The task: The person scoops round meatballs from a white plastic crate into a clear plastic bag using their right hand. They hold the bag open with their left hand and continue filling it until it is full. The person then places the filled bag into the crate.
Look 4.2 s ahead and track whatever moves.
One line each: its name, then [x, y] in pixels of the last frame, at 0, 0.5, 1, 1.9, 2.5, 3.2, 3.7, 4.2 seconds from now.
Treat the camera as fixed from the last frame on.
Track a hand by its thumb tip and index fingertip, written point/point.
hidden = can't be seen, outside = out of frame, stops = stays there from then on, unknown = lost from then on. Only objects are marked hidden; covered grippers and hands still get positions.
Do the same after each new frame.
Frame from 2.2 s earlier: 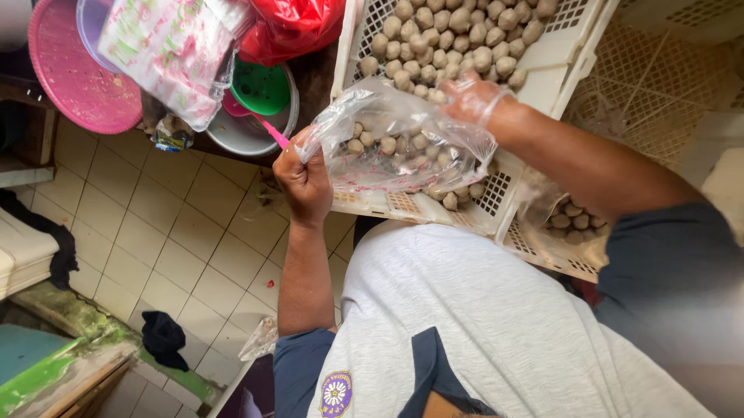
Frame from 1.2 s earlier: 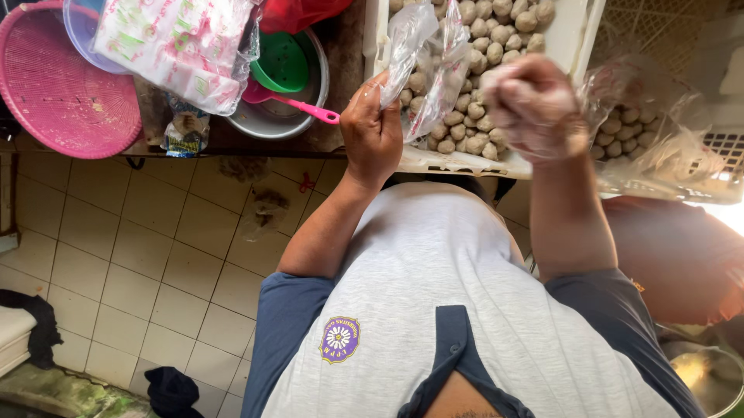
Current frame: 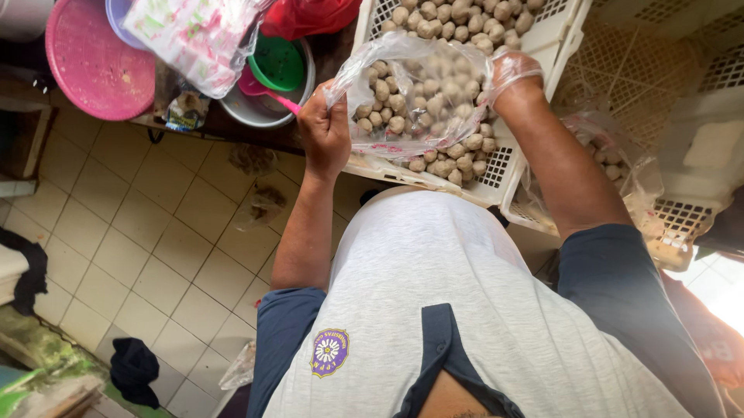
left hand: [341, 92]/[346, 80] [351, 94]/[354, 79] [349, 97]/[355, 82] [360, 109]/[362, 88] [354, 104]/[355, 89] [356, 107]/[358, 90] [352, 110]/[353, 93] [351, 107]/[350, 93]
right hand: [496, 80]/[498, 70] [464, 78]/[457, 81] [455, 49]/[454, 56] [449, 111]/[432, 100] [487, 33]/[488, 22] [442, 120]/[431, 117] [493, 13]/[485, 7] unknown

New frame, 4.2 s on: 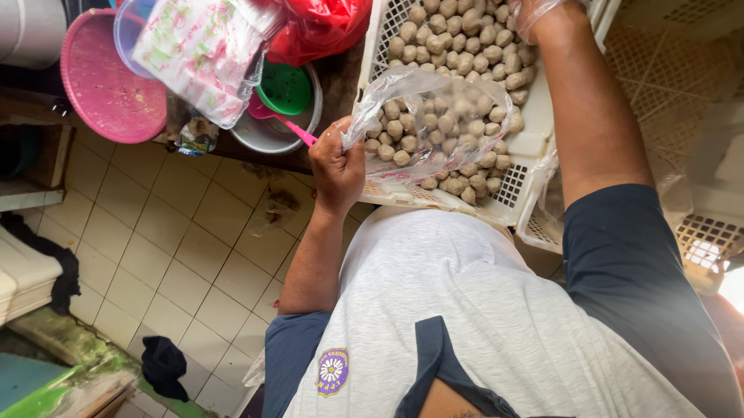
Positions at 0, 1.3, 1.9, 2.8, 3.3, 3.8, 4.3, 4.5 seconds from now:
clear plastic bag of meatballs: [428, 121] [413, 120] [421, 122] [428, 121] [409, 123] [413, 120] stops
left hand: [360, 132]/[358, 119] [365, 133]/[365, 117] [361, 130]/[360, 116] [363, 132]/[363, 118] [360, 139]/[360, 123] [355, 146]/[356, 135] [354, 143]/[354, 130] [357, 138]/[357, 124]

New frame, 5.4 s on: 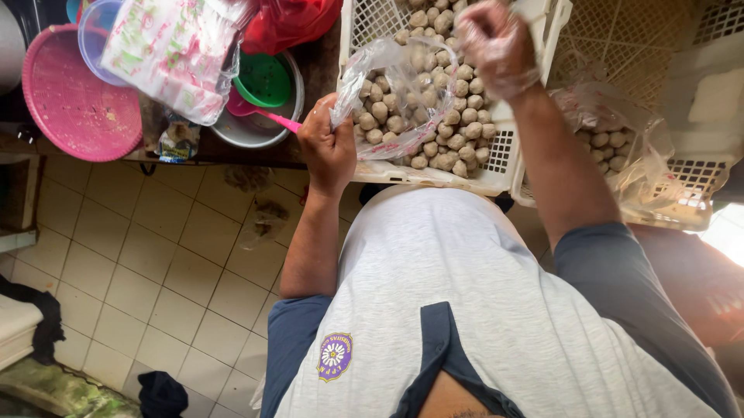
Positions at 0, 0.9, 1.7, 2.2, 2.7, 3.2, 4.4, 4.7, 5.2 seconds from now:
clear plastic bag of meatballs: [395, 99] [390, 97] [416, 106] [411, 105] [402, 97] [412, 93] [409, 110] [412, 108] [410, 102]
right hand: [458, 30]/[455, 34] [389, 107]/[376, 94] [501, 41]/[498, 35] [497, 94]/[485, 82] [452, 61]/[443, 60] [467, 61]/[468, 59] [447, 136]/[449, 102] [483, 52]/[478, 50] [473, 47]/[464, 36]

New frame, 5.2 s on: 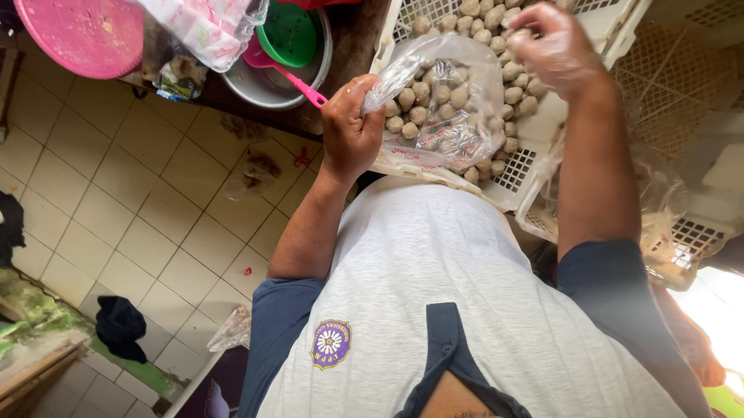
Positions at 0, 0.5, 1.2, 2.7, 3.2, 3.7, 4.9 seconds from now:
clear plastic bag of meatballs: [442, 100] [422, 85] [457, 89] [421, 86] [422, 89] [440, 86] [441, 110]
left hand: [379, 98]/[382, 82] [374, 99]/[376, 78] [382, 97]/[382, 79] [358, 92]/[358, 81] [353, 91]/[351, 83] [364, 88]/[364, 70] [387, 99]/[389, 78]
right hand: [517, 52]/[511, 38] [466, 76]/[459, 68] [535, 31]/[526, 32] [403, 137]/[387, 112] unknown

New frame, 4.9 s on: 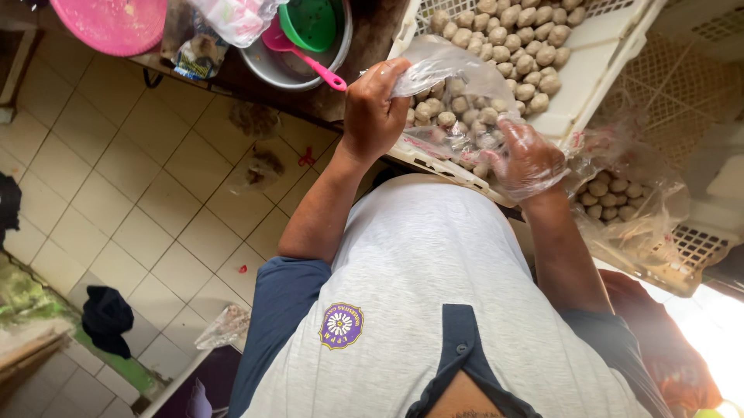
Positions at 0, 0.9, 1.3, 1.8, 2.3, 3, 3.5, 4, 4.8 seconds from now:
clear plastic bag of meatballs: [453, 102] [466, 93] [471, 98] [447, 74] [464, 85] [458, 87] [429, 86] [452, 87] [434, 84]
left hand: [402, 85]/[406, 63] [389, 82]/[392, 62] [391, 81]/[396, 63] [391, 84]/[394, 66] [392, 82]/[393, 63] [396, 83]/[400, 62] [391, 81]/[393, 66] [388, 79]/[387, 68] [387, 82]/[386, 67]
right hand: [482, 154]/[502, 119] outside outside [438, 130]/[421, 103] [520, 32]/[519, 18] [506, 101]/[490, 87] unknown

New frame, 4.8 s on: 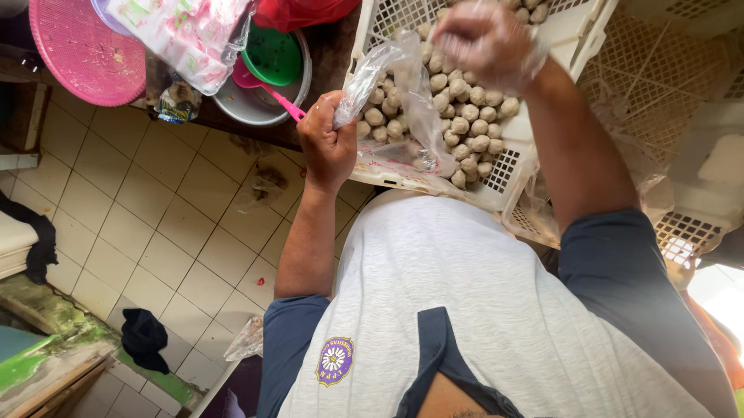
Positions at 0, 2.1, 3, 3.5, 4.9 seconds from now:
clear plastic bag of meatballs: [395, 107] [410, 102] [400, 97] [417, 103] [420, 111]
right hand: [438, 59]/[429, 57] [510, 26]/[504, 22] unknown

